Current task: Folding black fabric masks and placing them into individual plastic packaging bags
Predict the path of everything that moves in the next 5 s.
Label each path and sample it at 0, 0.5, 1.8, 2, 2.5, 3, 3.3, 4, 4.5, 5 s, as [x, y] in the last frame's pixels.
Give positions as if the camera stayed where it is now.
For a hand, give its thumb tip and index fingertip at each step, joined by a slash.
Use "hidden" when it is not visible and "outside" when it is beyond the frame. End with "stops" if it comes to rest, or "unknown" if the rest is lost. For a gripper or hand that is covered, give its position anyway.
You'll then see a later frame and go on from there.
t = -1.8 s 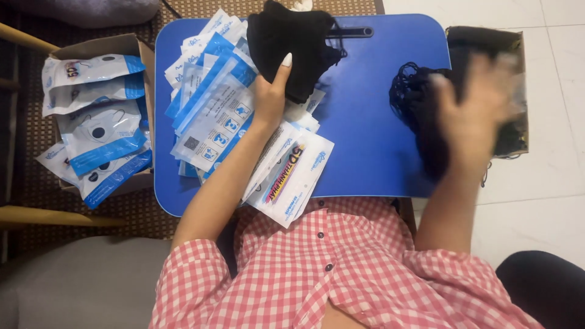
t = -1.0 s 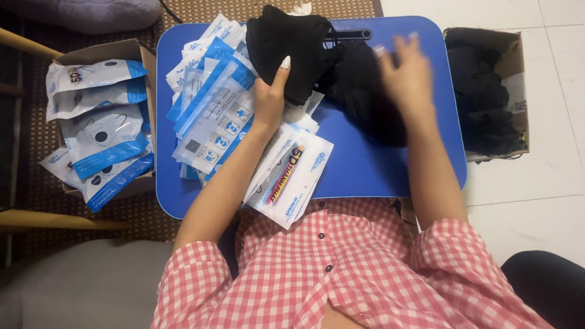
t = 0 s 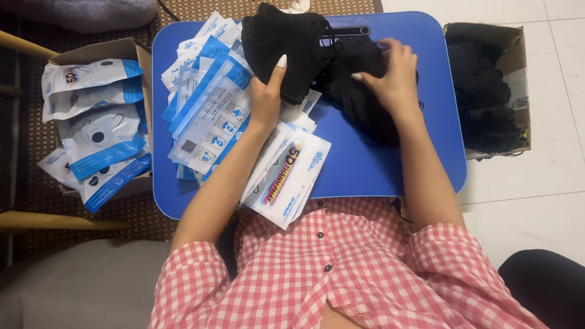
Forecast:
stack of black fabric masks: [283, 50] [284, 50] [287, 50] [292, 54] [288, 46] [277, 48] [294, 49] [295, 69] [311, 53] [286, 39]
black fabric mask: [364, 73] [363, 74] [379, 61] [354, 77] [300, 36] hidden hidden hidden hidden hidden
left hand: [281, 63]/[286, 82] [281, 64]/[283, 83] [282, 63]/[291, 74] [282, 64]/[292, 68] [294, 76]/[294, 75] [275, 64]/[278, 57] [280, 62]/[294, 66] [236, 51]/[261, 60] [277, 58]/[284, 36] [267, 53]/[271, 41]
right hand: [359, 76]/[381, 44] [379, 55]/[383, 46] [403, 39]/[400, 33] [354, 60]/[352, 45] [277, 60]/outside [312, 37]/outside [295, 88]/[293, 89] [299, 108]/[286, 102] [307, 73]/[296, 79] [321, 53]/[329, 30]

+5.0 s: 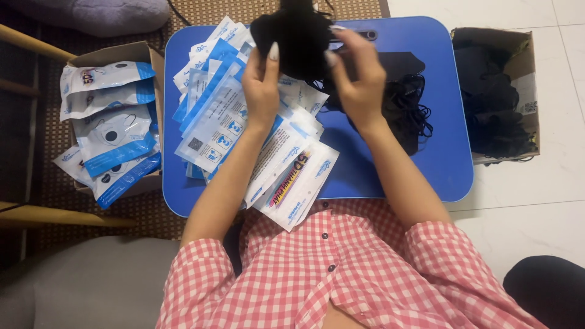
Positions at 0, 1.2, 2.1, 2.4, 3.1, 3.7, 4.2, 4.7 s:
stack of black fabric masks: [294, 41] [350, 35] [360, 34] [329, 47] [290, 84] [296, 84] [313, 92] hidden
blue and white plastic mask bag: [226, 125] [236, 128] [254, 69] [256, 70] [226, 61] [230, 60] [257, 47] [293, 50]
left hand: [276, 55]/[279, 43] [260, 163]/[264, 153] [271, 114]/[274, 100] [270, 114]/[272, 98] [252, 78]/[254, 59] [262, 81]/[263, 61] [292, 81]/[293, 59] [327, 88]/[331, 66]
right hand: [329, 55]/[336, 32] [363, 37]/[356, 36] [381, 35]/[366, 20] [351, 53]/[329, 42] [303, 89]/[294, 68] [306, 90]/[302, 67] [314, 70]/[316, 59] [329, 73]/[324, 60]

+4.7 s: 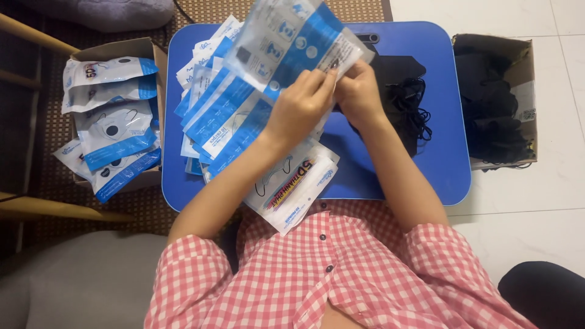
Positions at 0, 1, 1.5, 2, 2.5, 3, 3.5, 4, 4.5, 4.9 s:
blue and white plastic mask bag: [297, 50] [313, 49] [320, 41] [70, 86] [85, 145] stops
black fabric mask: hidden hidden hidden hidden hidden [353, 72] [353, 72] [365, 50] [353, 46] [348, 70]
left hand: [330, 89]/[334, 68] [292, 30]/[295, 29] [285, 69]/[286, 58] [53, 121]/[24, 116] [210, 59]/[208, 33] [277, 58]/[289, 42] [276, 63]/[289, 47] [280, 65]/[292, 51] [286, 71]/[297, 53] [309, 77]/[291, 38]
right hand: [332, 75]/[328, 61] [351, 65]/[352, 67] [352, 57]/[346, 63] [413, 41]/[404, 26] [350, 72]/[372, 41] [364, 68]/[383, 53] [354, 79]/[373, 61] [380, 45]/[401, 23] [392, 35]/[382, 50] [358, 57]/[358, 60]

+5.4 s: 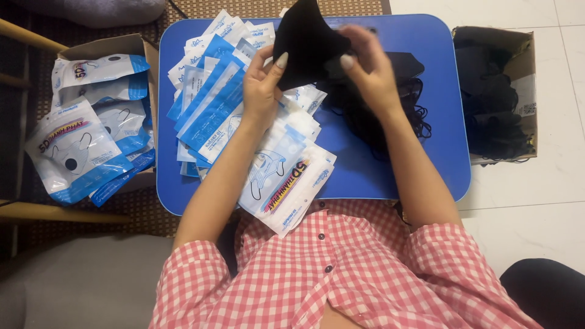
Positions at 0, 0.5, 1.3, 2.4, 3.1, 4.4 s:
black fabric mask: [306, 46] [311, 63] [278, 51] [282, 52] [282, 51] [297, 62]
black fabric mask: hidden hidden [351, 69] [353, 64] [391, 17] hidden
left hand: [284, 62]/[283, 46] [300, 81]/[309, 81] [276, 68]/[279, 60] [276, 69]/[281, 58] [278, 68]/[281, 56] [291, 68]/[295, 86]
right hand: [341, 62]/[343, 30] [330, 73]/[334, 77] [352, 78]/[375, 54] [384, 43]/[387, 23] [411, 21]/[414, 17] [381, 33]/[372, 19]

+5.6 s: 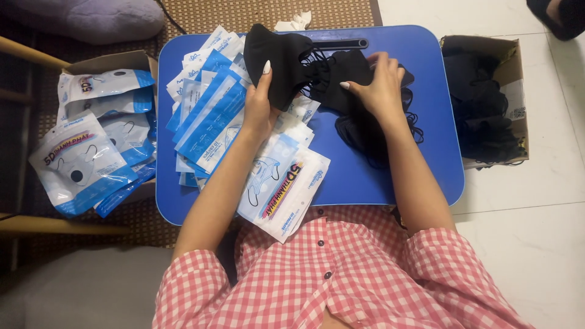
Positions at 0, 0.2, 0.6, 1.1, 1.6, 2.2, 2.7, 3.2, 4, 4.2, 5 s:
black fabric mask: [276, 64] [277, 64] [277, 63] [277, 62] [278, 64] [314, 95] [274, 60] [277, 65] stops
black fabric mask: [349, 78] [349, 78] [360, 60] [378, 33] [363, 31] [325, 85] hidden hidden hidden hidden hidden
left hand: [268, 70]/[281, 68] [268, 70]/[281, 69] [267, 68]/[280, 68] [268, 69]/[279, 67] [268, 71]/[280, 67] [296, 89]/[295, 117] [263, 69]/[276, 77] [266, 73]/[279, 78] [268, 73]/[282, 73] stops
right hand: [346, 85]/[370, 61] [354, 78]/[371, 64] [387, 50]/[380, 35] [389, 44]/[396, 57] [378, 44]/[387, 32] [335, 82]/[345, 84] [358, 61]/[369, 54] [340, 88]/[368, 65] [365, 73]/[371, 70] [372, 74]/[377, 75] [368, 74]/[375, 70]

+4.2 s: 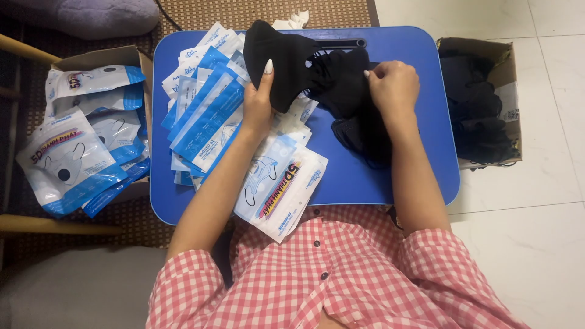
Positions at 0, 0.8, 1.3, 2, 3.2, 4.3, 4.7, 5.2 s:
black fabric mask: [347, 78] [346, 79] [341, 80] [371, 36] [337, 33] hidden hidden hidden
black fabric mask: hidden hidden hidden hidden hidden [339, 77] [339, 77] [361, 56]
left hand: [269, 70]/[282, 70] [271, 70]/[283, 71] [271, 73]/[284, 79] [264, 73]/[273, 84] [280, 79]/[287, 74] [268, 73]/[269, 69] [270, 74]/[272, 70] [276, 75]/[278, 73]
right hand: [370, 73]/[376, 75] [367, 73]/[374, 70] [364, 92]/[349, 77] [403, 37]/[396, 34] [349, 72]/[353, 44] [351, 66]/[384, 40] [343, 80]/[367, 56] [384, 43]/[382, 37]

